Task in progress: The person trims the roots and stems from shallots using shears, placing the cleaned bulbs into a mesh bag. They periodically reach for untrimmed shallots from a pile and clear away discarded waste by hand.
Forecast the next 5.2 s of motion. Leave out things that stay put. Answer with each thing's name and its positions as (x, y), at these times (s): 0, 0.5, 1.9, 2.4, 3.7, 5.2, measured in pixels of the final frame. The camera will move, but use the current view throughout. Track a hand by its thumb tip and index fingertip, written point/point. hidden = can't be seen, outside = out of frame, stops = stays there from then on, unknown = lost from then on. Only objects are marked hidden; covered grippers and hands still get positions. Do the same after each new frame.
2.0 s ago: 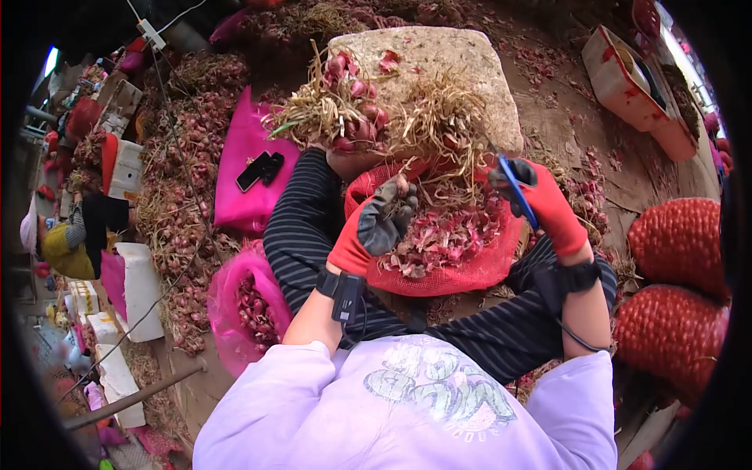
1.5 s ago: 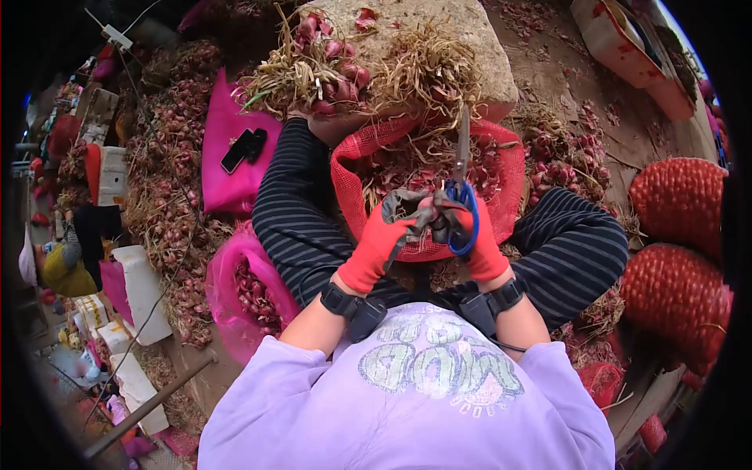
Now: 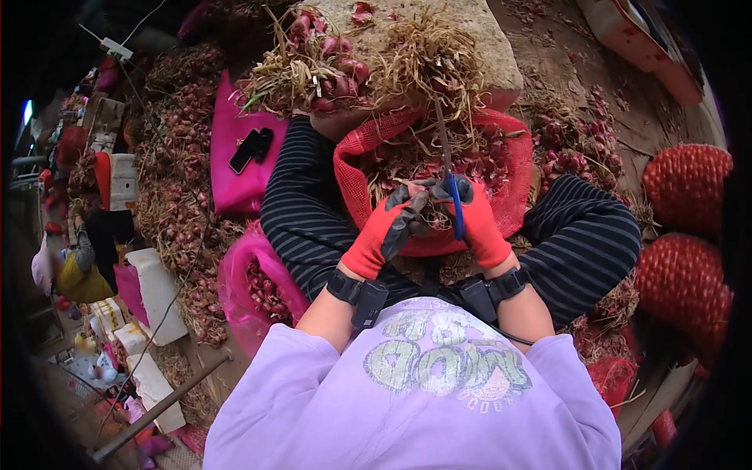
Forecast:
blue-handled shears: (450, 174) (450, 183) (439, 203) (445, 184) (450, 184) (426, 189)
shallot with dry stem: (417, 193) (386, 158) (393, 181) (419, 207) (415, 202) (392, 190)
left hand: (416, 195)/(427, 188) (368, 161)/(380, 157) (372, 183)/(384, 166) (421, 216)/(425, 208) (397, 208)/(412, 194) (391, 200)/(400, 182)
right hand: (436, 199)/(434, 186) (443, 208)/(447, 196) (437, 225)/(450, 207) (433, 209)/(432, 196) (439, 204)/(435, 195) (421, 210)/(433, 195)

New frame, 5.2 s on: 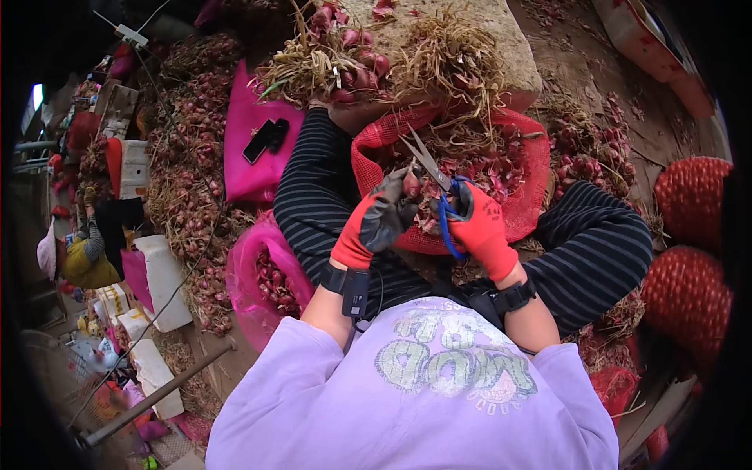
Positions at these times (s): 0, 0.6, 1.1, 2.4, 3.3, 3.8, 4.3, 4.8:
blue-handled shears: (444, 186) (438, 190) (436, 198) (450, 183) (460, 179) (474, 173) (487, 169) (492, 169)
shallot with dry stem: (410, 184) (393, 173) (378, 165) (427, 197) (428, 195) (436, 189) (451, 189) (459, 189)
left hand: (409, 194)/(418, 177) (374, 172)/(390, 165) (364, 174)/(376, 165) (420, 208)/(424, 194) (414, 197)/(423, 197) (413, 188)/(418, 190) (434, 200)/(437, 184) (449, 205)/(446, 182)
right hand: (438, 206)/(450, 191) (434, 215)/(450, 192) (440, 223)/(458, 195) (438, 206)/(443, 190) (442, 205)/(441, 188) (466, 190)/(451, 184) (475, 183)/(464, 175) (483, 178)/(469, 173)

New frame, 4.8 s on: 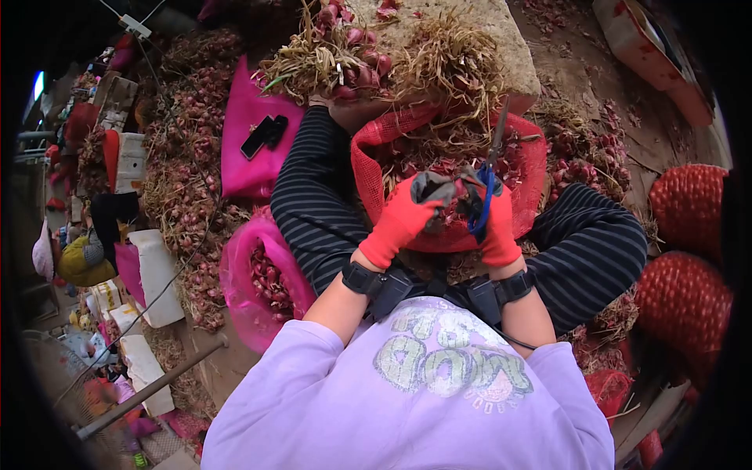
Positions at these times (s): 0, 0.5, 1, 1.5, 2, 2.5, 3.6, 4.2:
blue-handled shears: (490, 168) (497, 167) (468, 174) (462, 168) (430, 205) (429, 209) (432, 213) (436, 203)
shallot with dry stem: (457, 187) (463, 186) (441, 196) (432, 190) (364, 157) (367, 160) (375, 164) (386, 150)
left hand: (447, 202)/(445, 179) (443, 205)/(447, 190) (433, 198)/(440, 183) (414, 191)/(429, 183) (359, 163)/(364, 153) (366, 167)/(368, 159) (371, 170)/(373, 158) (384, 161)/(376, 149)
right hand: (481, 176)/(467, 172) (479, 179)/(469, 172) (452, 201)/(448, 187) (450, 194)/(452, 181) (430, 228)/(441, 217) (425, 231)/(442, 221) (443, 233)/(440, 228) (438, 227)/(442, 213)

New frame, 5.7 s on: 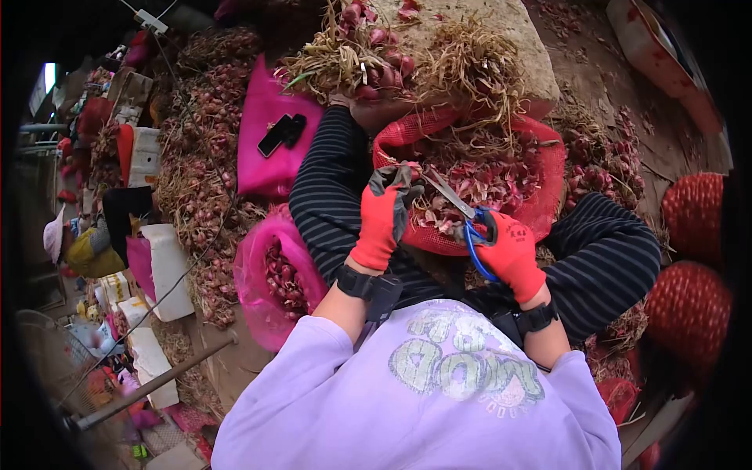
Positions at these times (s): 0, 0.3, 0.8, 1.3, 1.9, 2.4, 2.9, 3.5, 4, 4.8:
blue-handled shears: (468, 213) (466, 216) (466, 206) (469, 223) (463, 220) (480, 207) (480, 201) (469, 209) (490, 196) (479, 196)
shallot with dry stem: (411, 170) (415, 173) (418, 163) (409, 190) (415, 177) (424, 185) (438, 202) (420, 182) (431, 186) (452, 206)
left hand: (404, 178)/(400, 168) (412, 184)/(408, 173) (421, 173)/(412, 159) (404, 201)/(408, 186) (401, 178)/(406, 176) (413, 186)/(416, 184) (422, 195)/(430, 198) (405, 184)/(415, 178) (425, 198)/(422, 176) (442, 217)/(447, 194)
right hand: (464, 234)/(483, 219) (462, 238)/(482, 229) (464, 227)/(484, 211) (471, 243)/(483, 227) (465, 236)/(464, 237) (480, 226)/(471, 224) (475, 222)/(470, 221) (464, 239)/(474, 212) (480, 215)/(474, 202) (466, 218)/(477, 198)

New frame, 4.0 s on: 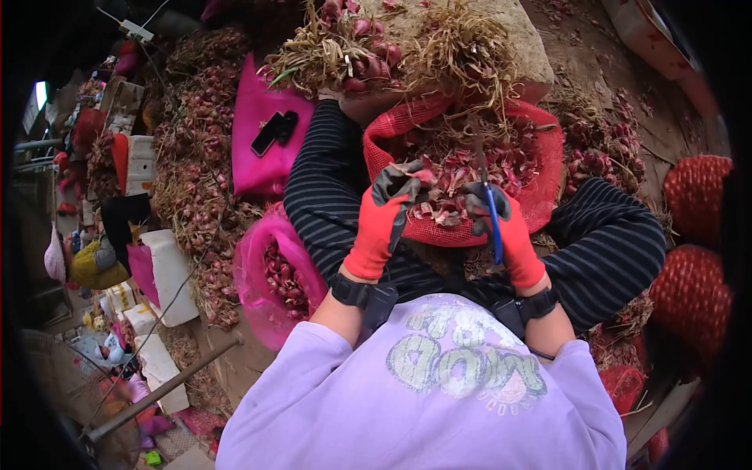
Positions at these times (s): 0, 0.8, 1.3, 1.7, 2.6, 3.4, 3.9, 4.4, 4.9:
blue-handled shears: (485, 184) (474, 185) (456, 213) (455, 216) (498, 186) (466, 189) (440, 199) (458, 187) (445, 208)
shallot with dry stem: (423, 177) (446, 197) (390, 169) (392, 171) (401, 177) (450, 214) (435, 223) (429, 194) (391, 175)
left hand: (417, 190)/(414, 167) (436, 208)/(440, 184) (381, 177)/(381, 162) (383, 185)/(379, 165) (393, 184)/(398, 176) (441, 220)/(456, 209) (423, 218)/(439, 219) (411, 192)/(425, 194) (391, 193)/(388, 174)
right hand: (476, 205)/(469, 192) (462, 209)/(472, 187) (453, 246)/(468, 218) (454, 246)/(469, 218) (497, 209)/(496, 203) (455, 220)/(453, 201) (447, 230)/(447, 207) (447, 219)/(457, 195) (445, 238)/(462, 212)

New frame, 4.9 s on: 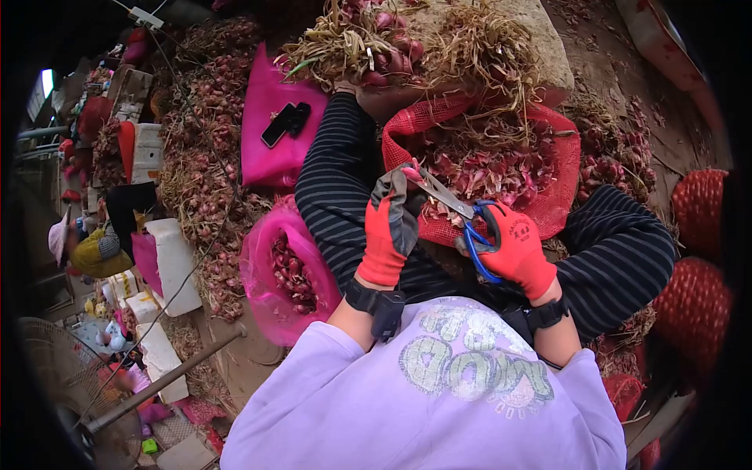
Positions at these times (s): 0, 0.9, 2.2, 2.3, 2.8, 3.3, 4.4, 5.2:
blue-handled shears: (465, 211) (485, 217) (468, 195) (465, 195) (469, 191) (460, 189) (396, 208) (425, 212)
shallot with dry stem: (411, 174) (405, 178) (451, 210) (454, 212) (459, 221) (453, 222) (395, 222) (398, 234)
left hand: (411, 193)/(408, 174) (397, 187)/(401, 173) (442, 197)/(455, 205) (449, 197)/(463, 210) (442, 198)/(465, 209) (452, 208)/(464, 218) (391, 222)/(406, 218) (390, 245)/(389, 223)
right hand: (464, 242)/(482, 216) (481, 235)/(490, 224) (464, 212)/(473, 202) (465, 213)/(475, 200) (462, 220)/(467, 197) (458, 217)/(460, 191) (391, 230)/(395, 215) (411, 230)/(412, 223)

